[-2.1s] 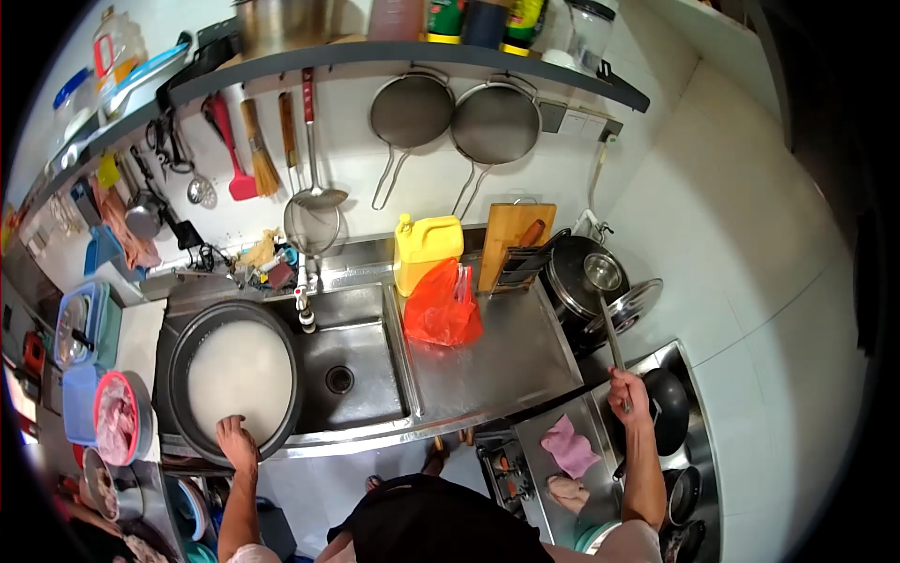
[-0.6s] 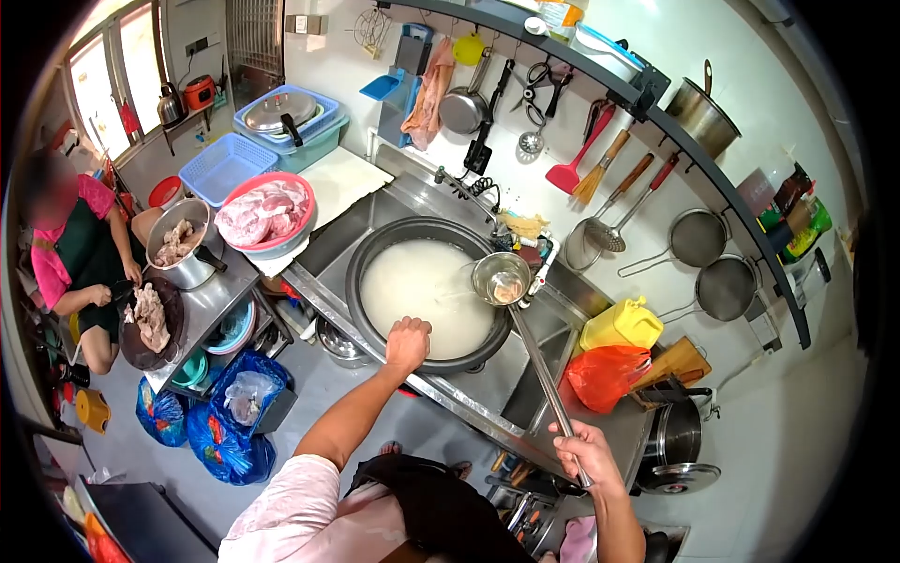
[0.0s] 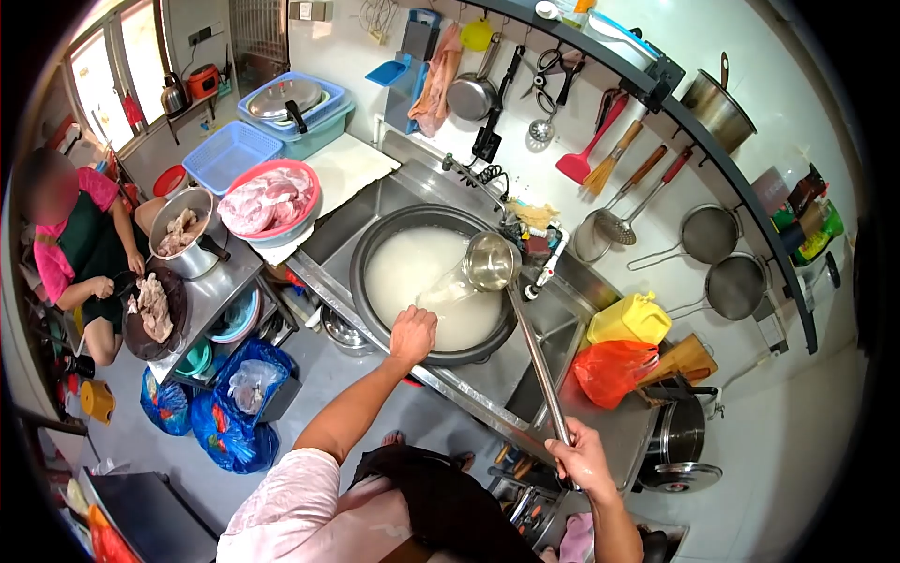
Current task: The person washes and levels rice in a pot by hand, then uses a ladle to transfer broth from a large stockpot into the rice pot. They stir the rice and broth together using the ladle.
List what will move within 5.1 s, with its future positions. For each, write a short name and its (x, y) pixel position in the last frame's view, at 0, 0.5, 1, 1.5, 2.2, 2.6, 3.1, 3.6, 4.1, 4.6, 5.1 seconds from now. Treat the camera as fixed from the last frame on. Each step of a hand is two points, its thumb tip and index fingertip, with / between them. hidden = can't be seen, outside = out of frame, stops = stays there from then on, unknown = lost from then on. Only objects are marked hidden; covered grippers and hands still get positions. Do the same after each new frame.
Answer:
large black rice pot: (433, 284) (440, 284) (452, 285) (459, 287) (460, 288) (461, 286) (461, 287) (456, 287) (447, 284) (436, 285) (434, 285)
long-handled large steel ladle: (526, 329) (555, 295) (677, 390) (700, 436) (678, 434) (692, 433) (709, 451) (667, 452) (580, 371) (552, 329) (526, 305)
right hand: (549, 444)/(548, 430) (570, 438)/(582, 416) (632, 503)/(631, 491) (671, 457)/(668, 462) (676, 437)/(676, 441) (676, 455)/(676, 459) (687, 491)/(684, 492) (641, 545)/(638, 535) (601, 487)/(591, 473) (580, 419)/(580, 415) (553, 397)/(554, 396)

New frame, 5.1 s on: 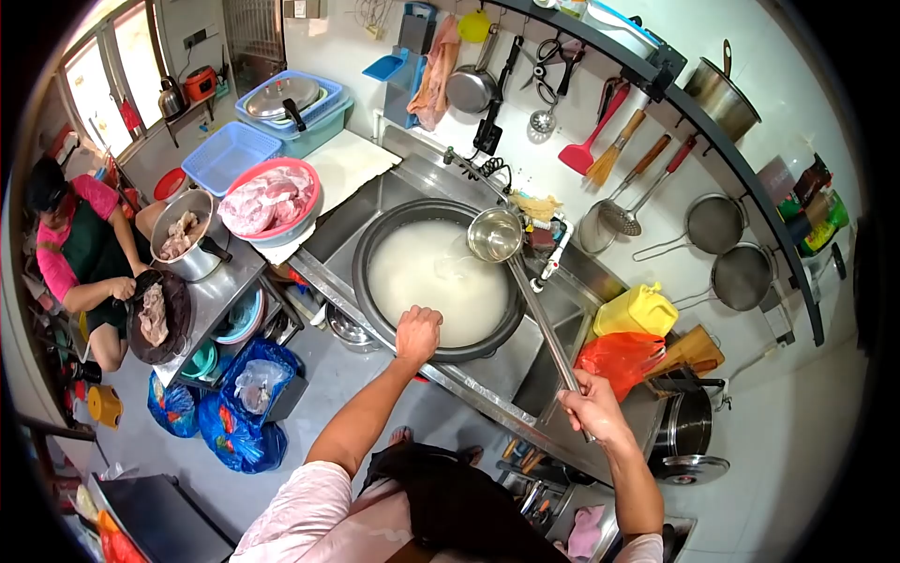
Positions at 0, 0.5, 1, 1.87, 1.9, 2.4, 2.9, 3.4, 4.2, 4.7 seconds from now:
large black rice pot: (437, 280) (439, 281) (443, 278) (449, 278) (449, 278) (451, 278) (459, 280) stops
long-handled large steel ladle: (532, 300) (503, 294) (526, 313) (647, 341) (647, 342) (708, 373) (723, 426) (690, 425) stops
right hand: (560, 393)/(561, 392) (547, 401)/(545, 382) (595, 436)/(601, 407) (637, 472)/(635, 456) (638, 473)/(636, 457) (664, 479)/(666, 465) (688, 461)/(686, 459) (675, 440)/(674, 443) (667, 441)/(667, 443) (689, 429)/(688, 438)

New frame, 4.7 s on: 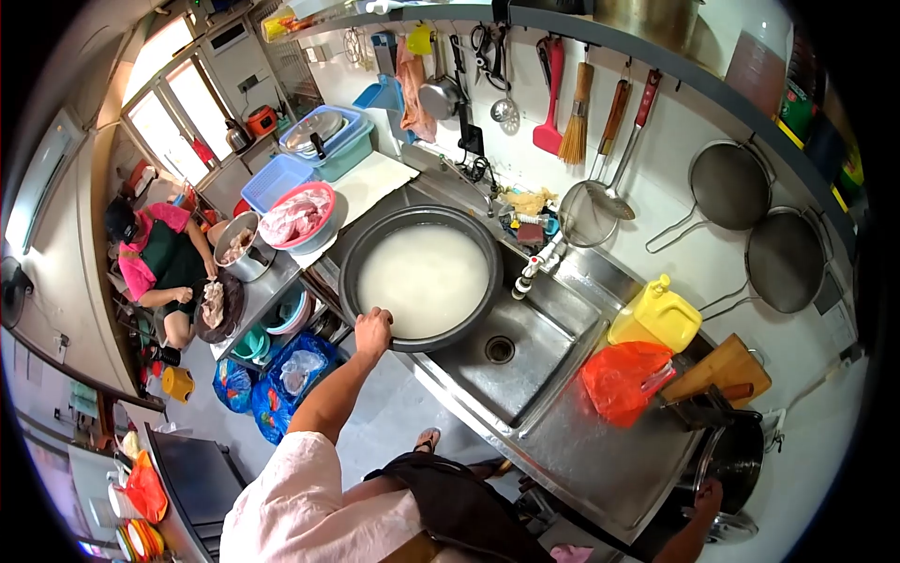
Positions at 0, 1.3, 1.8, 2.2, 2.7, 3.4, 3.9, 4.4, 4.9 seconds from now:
large black rice pot: (420, 277) (410, 276) (404, 275) stops
long-handled large steel ladle: (712, 470) (698, 504) (529, 418) (434, 360) (428, 336) (418, 327) (418, 323) (416, 317) (399, 299)
right hand: (716, 474)/(710, 487) outside outside/(491, 540) (436, 490)/(435, 464) (418, 451)/(427, 433) (404, 448)/(419, 428) (403, 448)/(419, 428) (396, 448)/(417, 427) (396, 445)/(407, 417)

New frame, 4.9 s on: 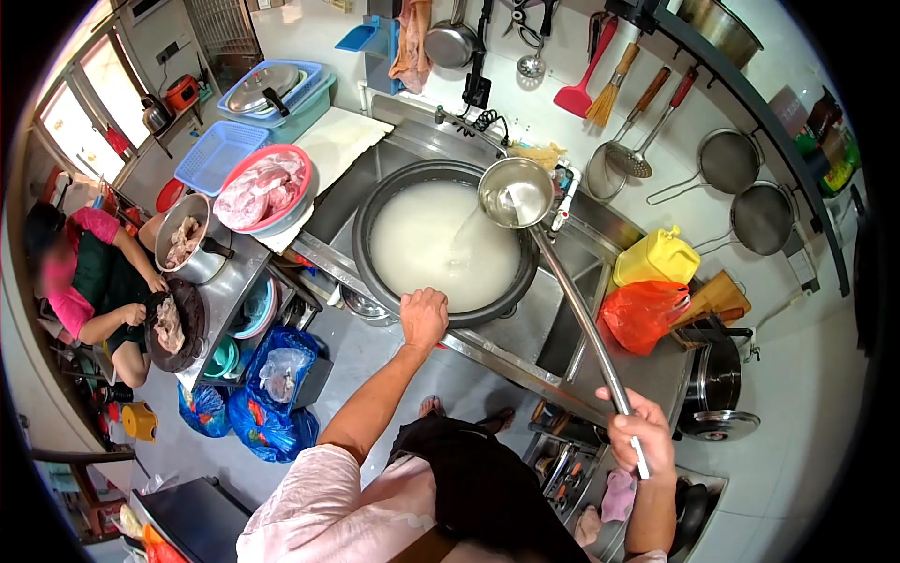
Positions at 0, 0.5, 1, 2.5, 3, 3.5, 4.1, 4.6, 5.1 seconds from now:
large black rice pot: (444, 243) (453, 242) (464, 242) (451, 234) (445, 232) (452, 229) (455, 231) (450, 230) (444, 227)
long-handled large steel ladle: (560, 273) (685, 331) (752, 382) (678, 382) stops
left hand: (441, 302)/(443, 303) (443, 302)/(445, 303) (440, 306)/(443, 304) (394, 271)/(394, 255) (370, 224)/(364, 230) (374, 224)/(370, 230) (378, 224)/(372, 229) (370, 228)/(366, 234) (366, 230)/(363, 234)
right hand: (619, 421)/(602, 392) (694, 485)/(683, 459) (725, 440)/(723, 432) (583, 325)/(577, 327) (531, 267)/(524, 281) (536, 270)/(525, 279) (542, 284)/(527, 281) (539, 275)/(524, 279) (536, 265)/(525, 273)

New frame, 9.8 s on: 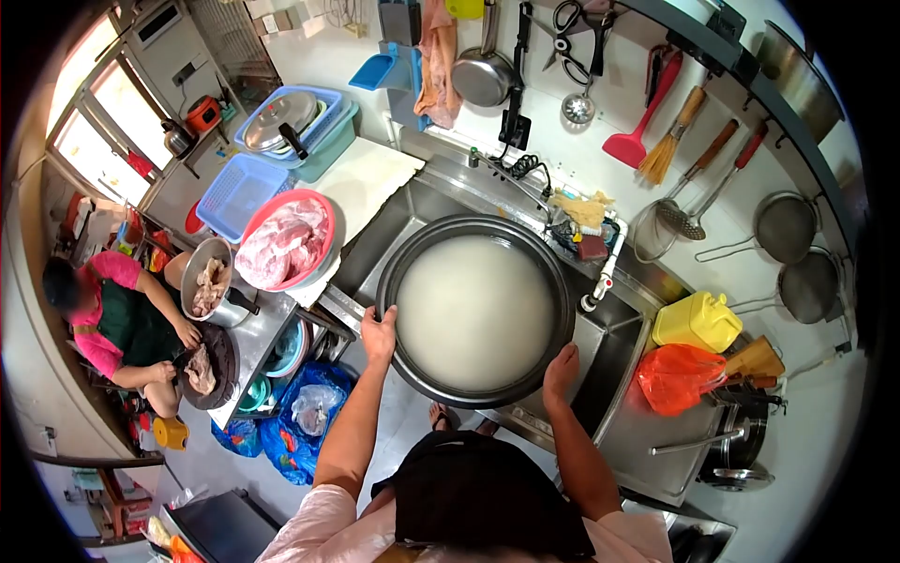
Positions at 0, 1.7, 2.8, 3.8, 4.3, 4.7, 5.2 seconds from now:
small steel ladle: hidden outside hidden (639, 432) (602, 367) (595, 359) (608, 385)

